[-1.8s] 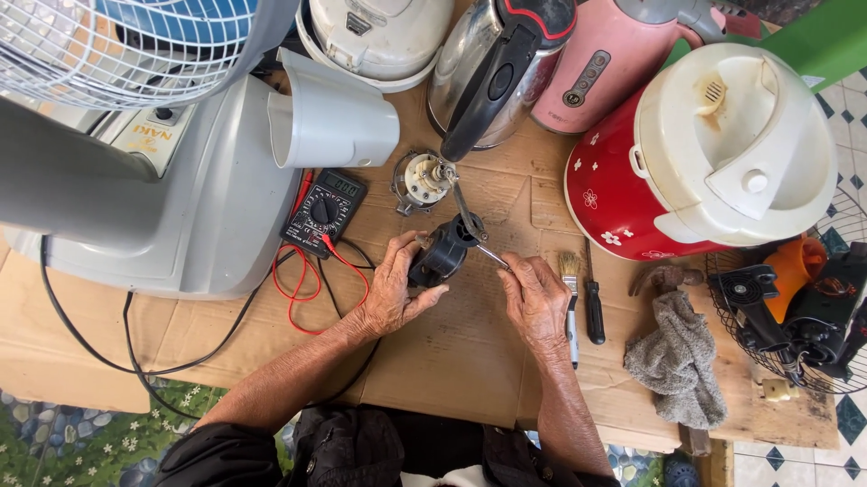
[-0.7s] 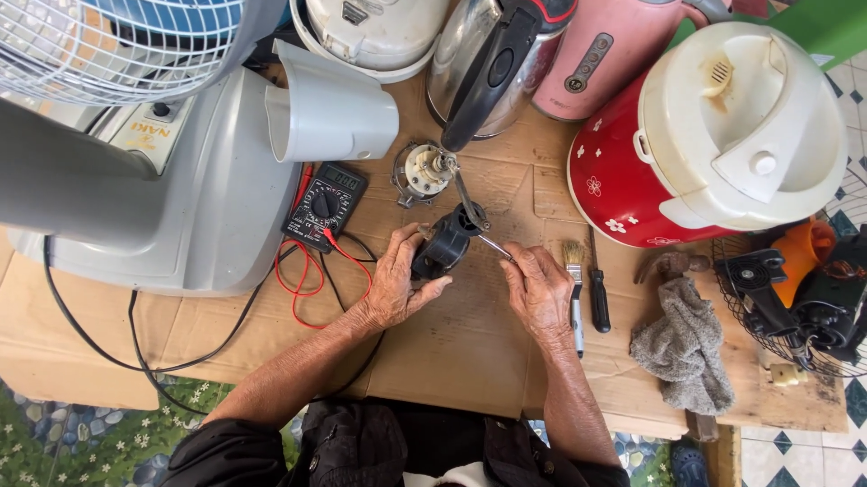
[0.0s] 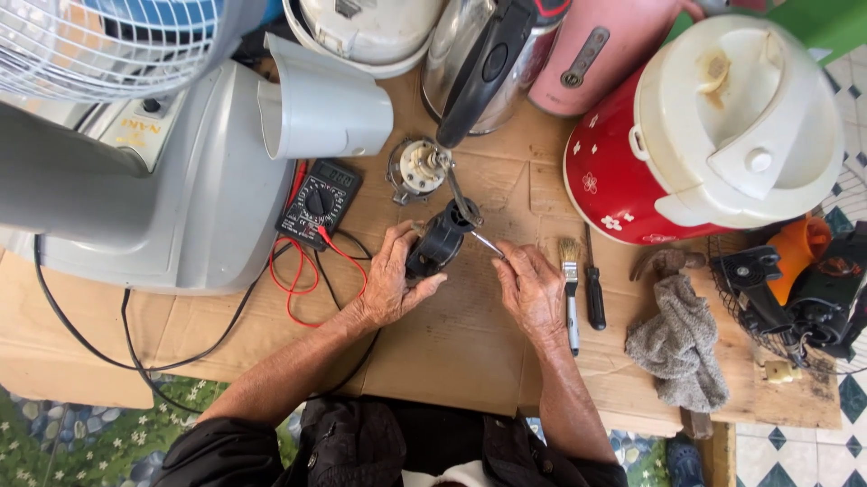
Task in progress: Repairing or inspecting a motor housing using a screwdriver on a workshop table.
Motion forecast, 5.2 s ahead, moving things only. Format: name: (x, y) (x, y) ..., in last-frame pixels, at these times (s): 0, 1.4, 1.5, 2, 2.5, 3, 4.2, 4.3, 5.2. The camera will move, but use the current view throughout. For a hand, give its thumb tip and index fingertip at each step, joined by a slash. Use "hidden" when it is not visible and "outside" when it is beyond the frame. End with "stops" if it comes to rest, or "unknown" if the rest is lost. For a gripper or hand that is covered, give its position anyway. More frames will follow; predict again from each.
black plastic motor housing with metal link arm: (443, 237) (450, 227) (453, 221) (451, 218) stops
screwdriver with shiny shaft and dark handle: (500, 253) (514, 248) (518, 249) (516, 246) (513, 248) (510, 244) (505, 244) (505, 247) (510, 239)
left hand: (443, 278)/(422, 239) (452, 261)/(437, 230) (455, 256)/(439, 227) (450, 254)/(436, 223) (448, 250)/(433, 224) (444, 248)/(430, 227) (441, 247)/(427, 227) (442, 247)/(427, 227) (445, 250)/(435, 227)
right hand: (497, 260)/(494, 246) (509, 252)/(509, 236) (513, 250)/(517, 232) (514, 247)/(515, 238) (505, 251)/(514, 241) (509, 249)/(513, 237) (499, 247)/(503, 234) (500, 247)/(505, 234) (517, 245)/(515, 238)

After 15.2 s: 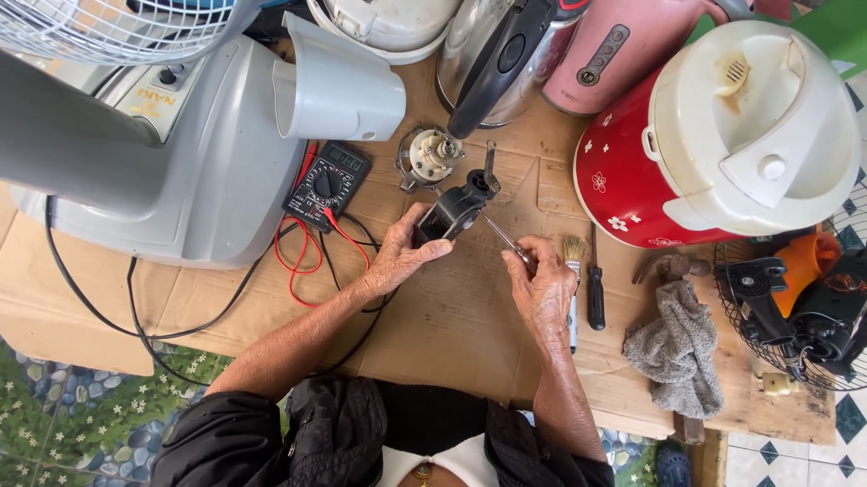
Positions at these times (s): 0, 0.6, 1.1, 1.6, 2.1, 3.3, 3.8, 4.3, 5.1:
right hand: (509, 249)/(521, 243) (519, 248)/(530, 241) (516, 246)/(528, 242) (516, 246)/(525, 241) (515, 250)/(524, 244) (520, 249)/(524, 242) (521, 249)/(526, 243) (520, 250)/(525, 244) (530, 247)/(514, 251)

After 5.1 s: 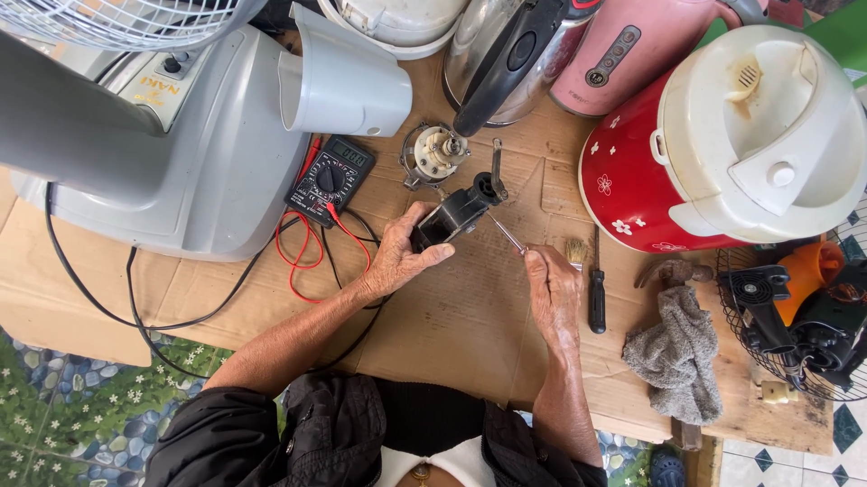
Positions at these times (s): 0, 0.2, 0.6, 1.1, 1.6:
right hand: (533, 249)/(517, 253) (528, 251)/(527, 251) (532, 249)/(520, 254) (518, 259)/(527, 254) (515, 258)/(528, 256)

